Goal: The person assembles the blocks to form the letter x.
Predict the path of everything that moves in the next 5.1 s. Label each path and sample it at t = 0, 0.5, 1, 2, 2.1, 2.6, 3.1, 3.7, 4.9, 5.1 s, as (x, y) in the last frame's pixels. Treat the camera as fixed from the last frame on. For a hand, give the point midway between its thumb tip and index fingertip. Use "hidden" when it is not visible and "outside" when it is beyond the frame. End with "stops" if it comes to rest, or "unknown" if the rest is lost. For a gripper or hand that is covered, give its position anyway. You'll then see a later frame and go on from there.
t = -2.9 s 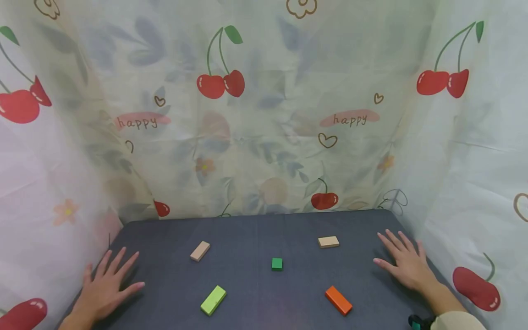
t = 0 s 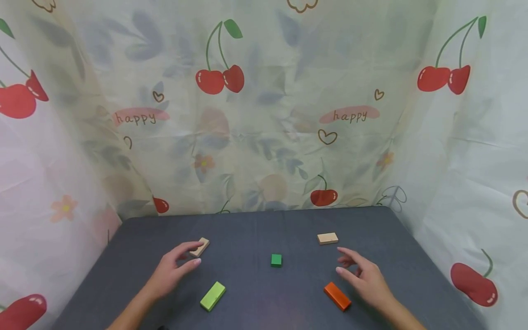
orange rectangular block: (337, 296) (337, 296) (337, 296) (336, 296) (336, 296) (336, 294) (335, 292) (332, 289) (319, 285) (319, 284)
left hand: (205, 247) (219, 247) (236, 249) (259, 244) (261, 243) (268, 243) (274, 247) (276, 251) stops
right hand: (334, 255) (330, 259) (328, 268) (325, 281) (325, 282) (326, 284) (326, 283) (322, 282) (310, 278) (310, 277)

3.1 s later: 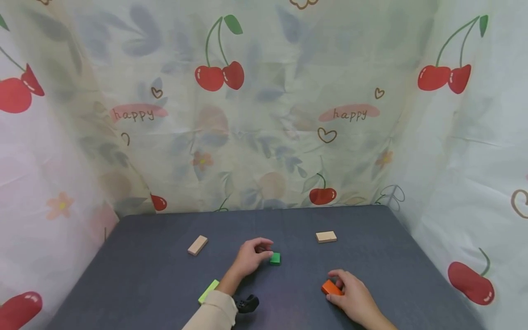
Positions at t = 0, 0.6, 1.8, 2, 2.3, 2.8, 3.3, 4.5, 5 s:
orange rectangular block: (333, 291) (330, 288) (318, 284) (317, 282) (316, 279) (312, 276) (305, 274) (292, 270) (287, 268)
right hand: (324, 282) (321, 281) (309, 277) (309, 275) (307, 272) (303, 267) (298, 265) (286, 264) (282, 262)

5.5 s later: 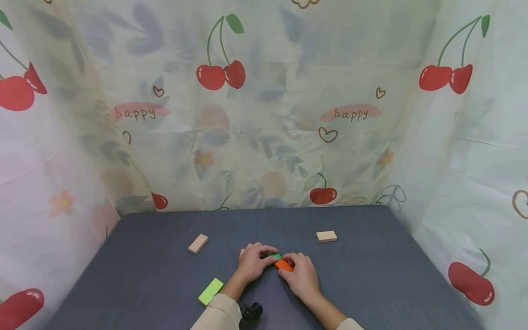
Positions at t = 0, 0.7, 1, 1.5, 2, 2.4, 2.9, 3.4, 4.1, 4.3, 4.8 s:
left hand: (277, 251) (277, 251) (277, 251) (277, 252) (277, 251) (277, 251) (279, 258) (282, 267) stops
right hand: (280, 261) (280, 261) (279, 262) (279, 261) (279, 261) (280, 258) (289, 250) (298, 248) (307, 242) (309, 239) (313, 237)

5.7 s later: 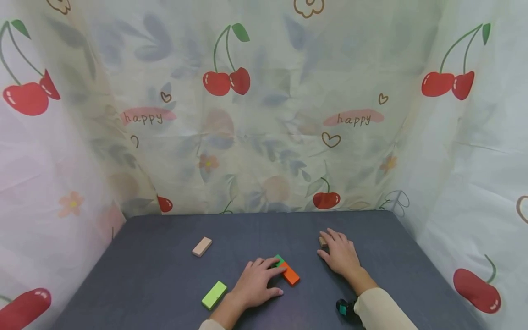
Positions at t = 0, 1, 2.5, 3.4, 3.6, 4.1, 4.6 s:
plain wooden block: (324, 241) (324, 246) (313, 248) (304, 251) (301, 252) (296, 256) (292, 257)
right hand: (317, 239) (319, 242) (308, 245) (299, 248) (296, 250) (291, 253) (287, 253)

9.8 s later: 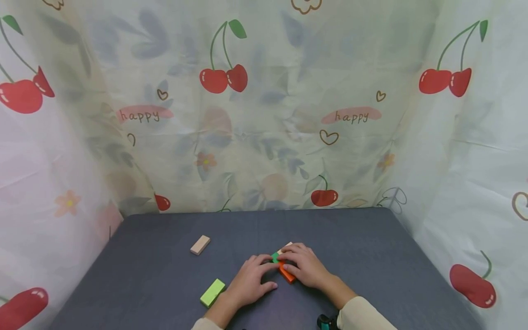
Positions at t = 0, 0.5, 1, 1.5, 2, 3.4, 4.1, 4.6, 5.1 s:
lime green rectangular block: (212, 292) (212, 292) (212, 292) hidden hidden (215, 288) (206, 282) (202, 282) (202, 280)
left hand: (280, 270) (274, 268) (264, 267) (255, 267) (248, 272) (229, 279) (217, 277) (208, 279) (208, 276)

